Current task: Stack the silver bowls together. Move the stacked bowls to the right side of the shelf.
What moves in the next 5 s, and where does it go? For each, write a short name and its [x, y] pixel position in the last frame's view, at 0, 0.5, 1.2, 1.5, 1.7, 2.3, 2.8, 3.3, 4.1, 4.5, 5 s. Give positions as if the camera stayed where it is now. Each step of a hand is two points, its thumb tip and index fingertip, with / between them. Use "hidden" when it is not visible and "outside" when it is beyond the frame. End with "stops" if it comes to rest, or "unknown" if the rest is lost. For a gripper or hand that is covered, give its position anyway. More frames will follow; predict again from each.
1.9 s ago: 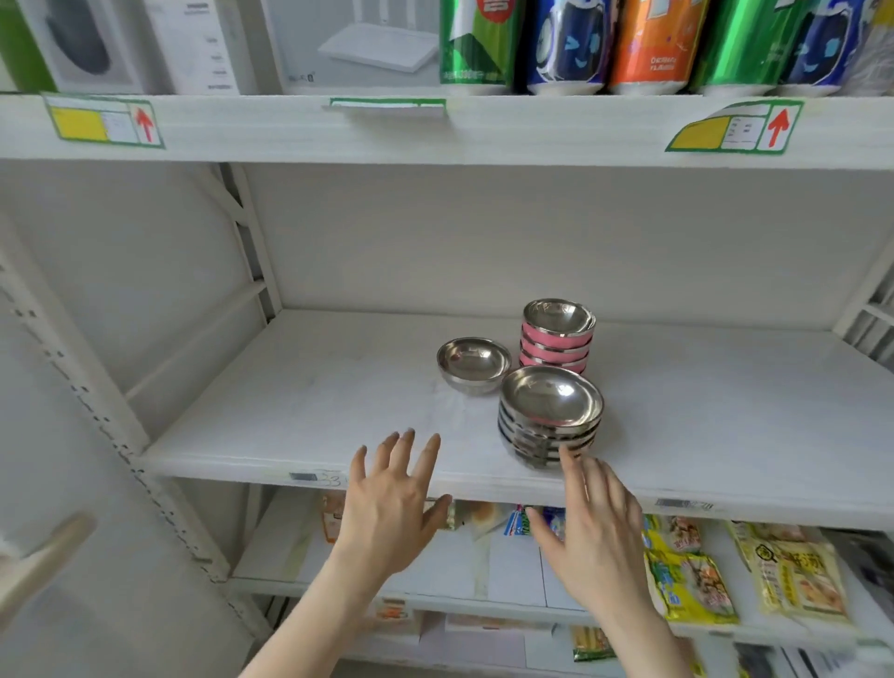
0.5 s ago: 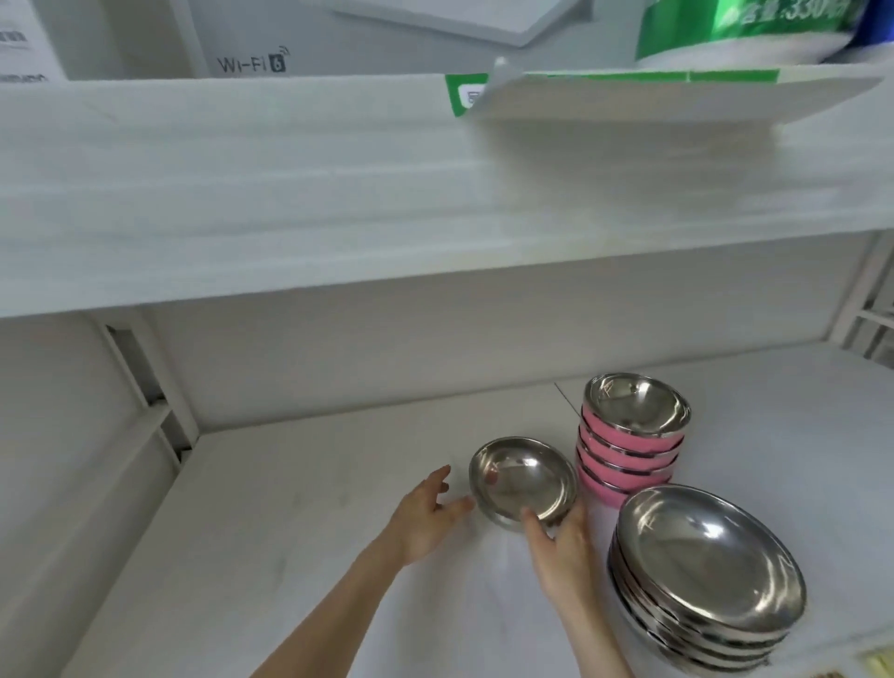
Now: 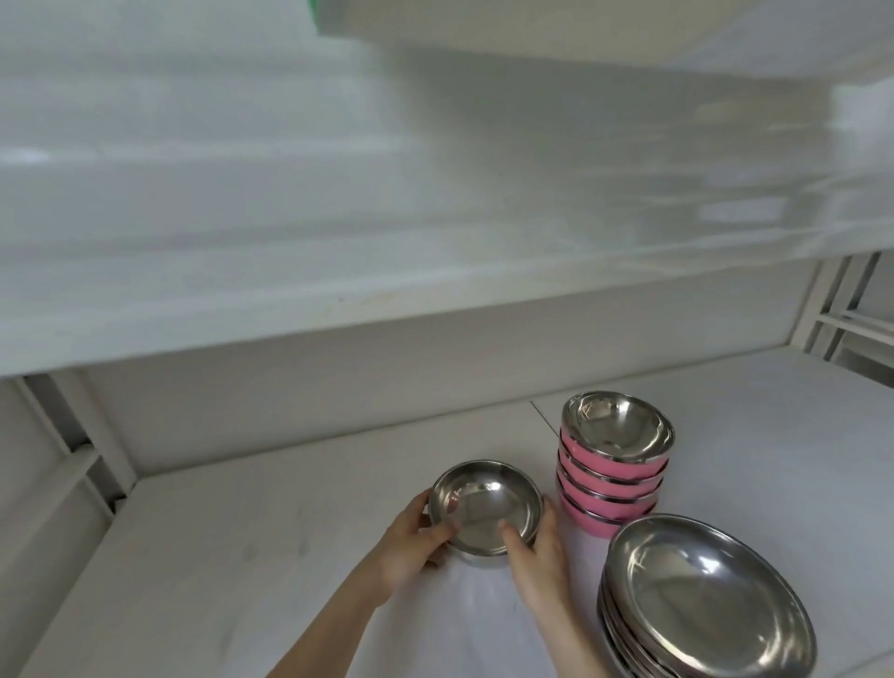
single silver bowl: [485, 510] [442, 541] [546, 598] [695, 605] [750, 573] [739, 587] [761, 595] [820, 631] [732, 581] [783, 589] outside
stack of silver bowls: [704, 604] [704, 604] [704, 604] [704, 604] [704, 604] [704, 604] [704, 604] [704, 604] [719, 652] [765, 667] outside
left hand: [463, 520]/[456, 494] [409, 551]/[399, 521] [499, 634]/[452, 571] [659, 649]/[589, 574] [728, 611]/[654, 545] [728, 613]/[660, 581] [761, 644]/[635, 592] outside [734, 624]/[670, 582] [797, 648]/[729, 599] outside
right hand: [500, 526]/[536, 495] [470, 551]/[495, 505] [590, 595]/[583, 516] [747, 595]/[717, 501] [793, 554]/[756, 479] [769, 569]/[730, 523] [796, 603]/[767, 509] outside/[890, 582] [808, 598]/[730, 550] [859, 618]/[772, 557] outside

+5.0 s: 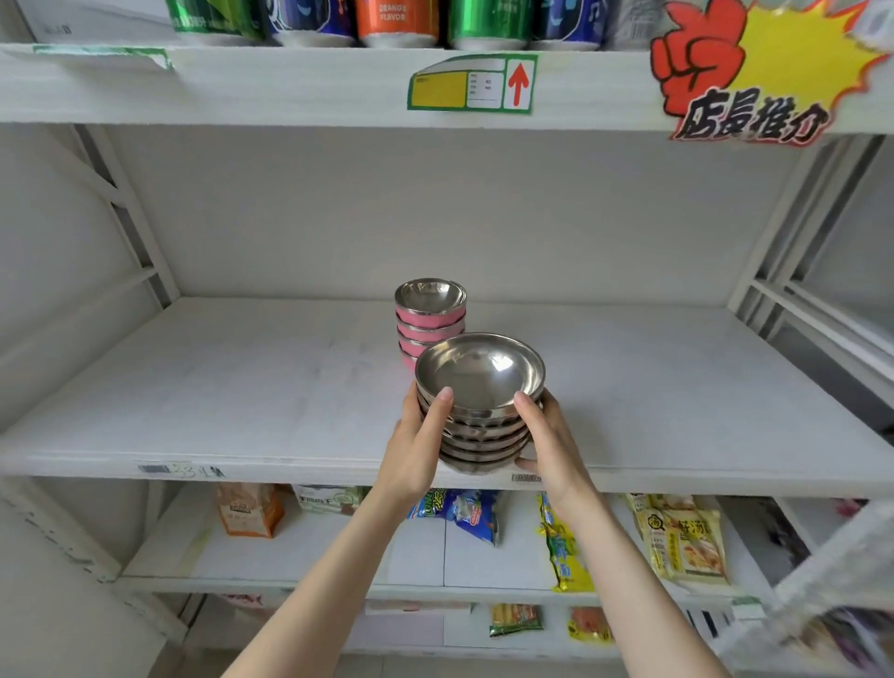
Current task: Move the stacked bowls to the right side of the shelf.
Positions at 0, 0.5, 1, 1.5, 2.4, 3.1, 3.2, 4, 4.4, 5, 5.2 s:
single silver bowl: [479, 373] [604, 370] [735, 375] [832, 360] stops
stack of silver bowls: [481, 433] [606, 432] [735, 437] [837, 413] [842, 416] [818, 403] stops
left hand: [449, 384]/[446, 371] [603, 380]/[575, 360] [755, 384]/[716, 361] [871, 366]/[849, 346] [885, 370]/[864, 354] [797, 397]/[732, 362] [758, 403]/[703, 363] [520, 374]/[494, 336] [435, 366]/[421, 333] [407, 288]/[392, 297] [407, 297]/[408, 305]
right hand: [512, 390]/[514, 378] [655, 388]/[645, 376] [812, 397]/[791, 383] outside/[889, 359] outside [874, 398]/outside [841, 400]/[875, 358] [578, 374]/[610, 337] [487, 368]/[525, 336] [440, 298]/[458, 312] [443, 301]/[435, 309]

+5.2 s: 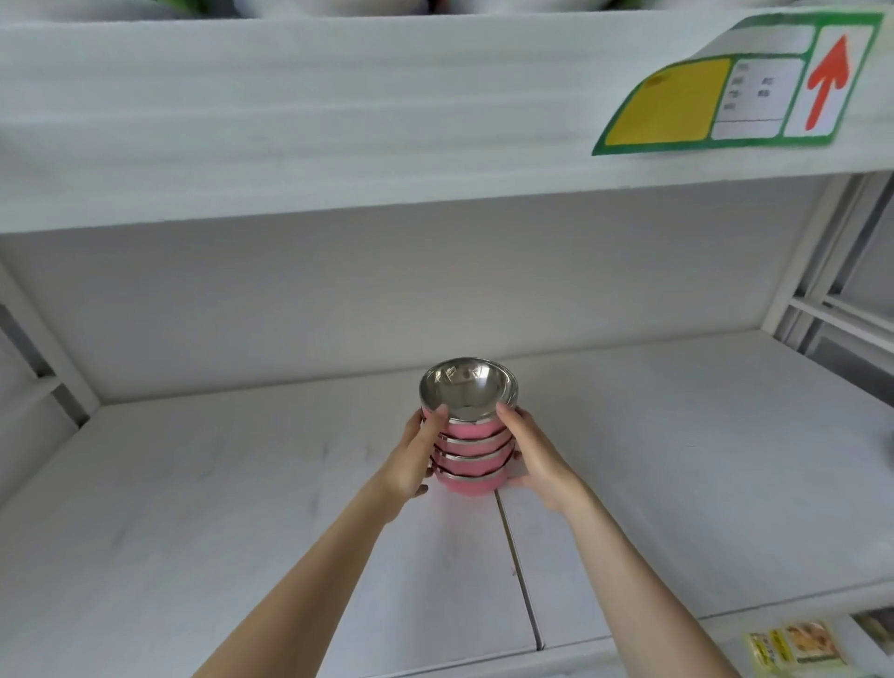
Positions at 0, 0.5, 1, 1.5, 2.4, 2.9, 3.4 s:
stack of pink bowls: [469, 424] [467, 423] [517, 448] [641, 480] outside outside outside
left hand: [445, 402]/[436, 403] [440, 407]/[431, 401] [493, 437]/[477, 424] [642, 477]/[618, 459] outside/[887, 462] outside outside
right hand: [493, 399]/[480, 409] [494, 398]/[483, 407] [557, 425]/[541, 435] [706, 451]/[665, 458] outside outside outside

